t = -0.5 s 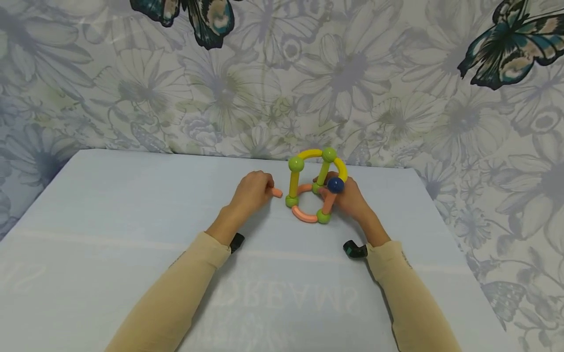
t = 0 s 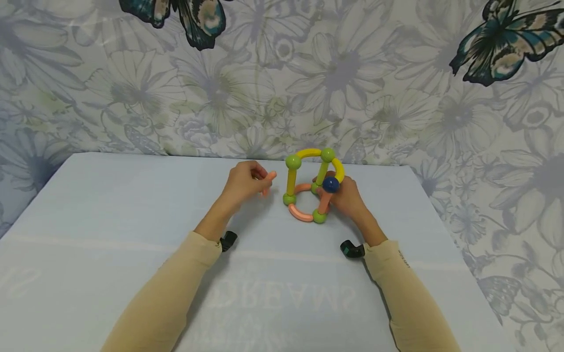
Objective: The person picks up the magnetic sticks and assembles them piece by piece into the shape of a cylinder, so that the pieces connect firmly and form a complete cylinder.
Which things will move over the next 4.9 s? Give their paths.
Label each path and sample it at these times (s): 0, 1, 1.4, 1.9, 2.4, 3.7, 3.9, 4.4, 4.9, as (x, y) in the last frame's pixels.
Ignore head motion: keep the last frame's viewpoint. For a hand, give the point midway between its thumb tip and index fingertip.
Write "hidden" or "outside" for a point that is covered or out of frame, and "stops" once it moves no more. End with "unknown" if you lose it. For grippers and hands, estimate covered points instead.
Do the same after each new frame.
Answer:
curved pink magnetic stick: (267, 182) (300, 182) (306, 184) (310, 187) hidden (285, 183) (266, 180) (254, 181) (253, 181)
colorful magnetic stick-and-ball cylinder frame: (312, 185) (313, 186) (315, 187) (316, 187) hidden (285, 182) (266, 179) (253, 180) (252, 181)
left hand: (265, 179) (286, 180) (291, 184) (296, 188) (279, 179) (260, 200) (243, 199) (228, 200) (230, 201)

